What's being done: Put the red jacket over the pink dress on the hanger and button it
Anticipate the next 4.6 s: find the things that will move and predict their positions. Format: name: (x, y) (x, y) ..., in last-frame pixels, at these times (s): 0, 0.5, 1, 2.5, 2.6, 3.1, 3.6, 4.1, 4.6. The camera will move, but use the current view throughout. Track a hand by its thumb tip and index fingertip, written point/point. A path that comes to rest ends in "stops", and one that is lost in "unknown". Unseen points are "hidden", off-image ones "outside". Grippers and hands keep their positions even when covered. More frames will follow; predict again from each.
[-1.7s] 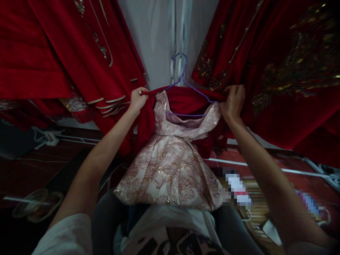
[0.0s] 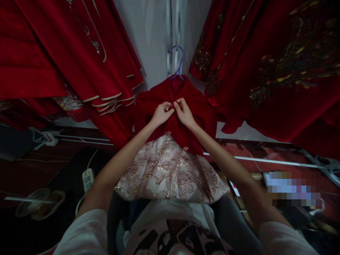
left hand: (174, 111)/(174, 107) (171, 114)/(170, 110) (175, 115)/(177, 113) (180, 114)/(179, 115) (180, 114)/(180, 115) (173, 116)/(177, 115) (167, 121)/(165, 121) (156, 121)/(155, 118) (159, 120)/(158, 118)
right hand: (175, 101)/(176, 105) (178, 111)/(180, 107) (178, 110)/(179, 108) (180, 113)/(178, 106) (180, 112)/(178, 105) (181, 122)/(184, 110) (178, 122)/(179, 118) (164, 121)/(166, 118) (163, 118)/(164, 116)

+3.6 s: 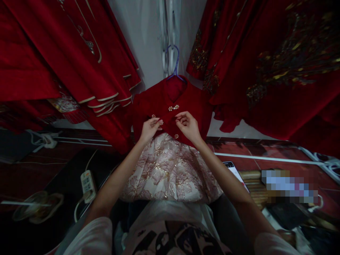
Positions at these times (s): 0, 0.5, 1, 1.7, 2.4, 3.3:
left hand: (164, 121)/(163, 121) (154, 121)/(152, 118) (157, 120)/(155, 118) (155, 121)/(155, 119) (155, 133)/(152, 128) (159, 137)/(158, 134)
right hand: (175, 122)/(176, 117) (161, 121)/(163, 118) (160, 118)/(161, 116) (162, 119)/(160, 119) (172, 123)/(170, 123) (169, 137)/(169, 135)

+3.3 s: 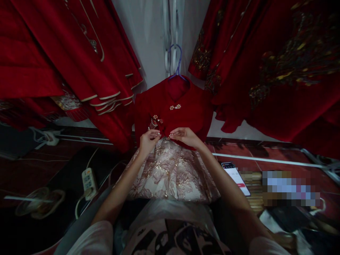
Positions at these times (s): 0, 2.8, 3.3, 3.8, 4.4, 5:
left hand: (161, 136)/(159, 133) (153, 138)/(153, 138) (153, 138)/(153, 135) (163, 137)/(163, 131) (163, 136)/(162, 135) (163, 136)/(162, 135)

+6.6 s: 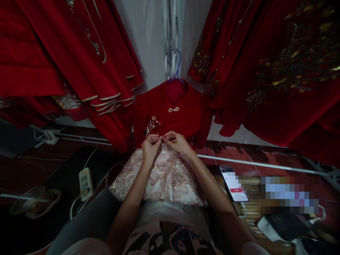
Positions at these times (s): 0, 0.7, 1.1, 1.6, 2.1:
left hand: (161, 138)/(158, 137) (161, 139)/(160, 138) (162, 130)/(164, 132) (158, 124)/(159, 122) (162, 115)/(162, 116)
right hand: (165, 140)/(164, 137) (164, 141)/(164, 137) (167, 142)/(170, 138) (168, 141)/(173, 137) (168, 143)/(173, 139)

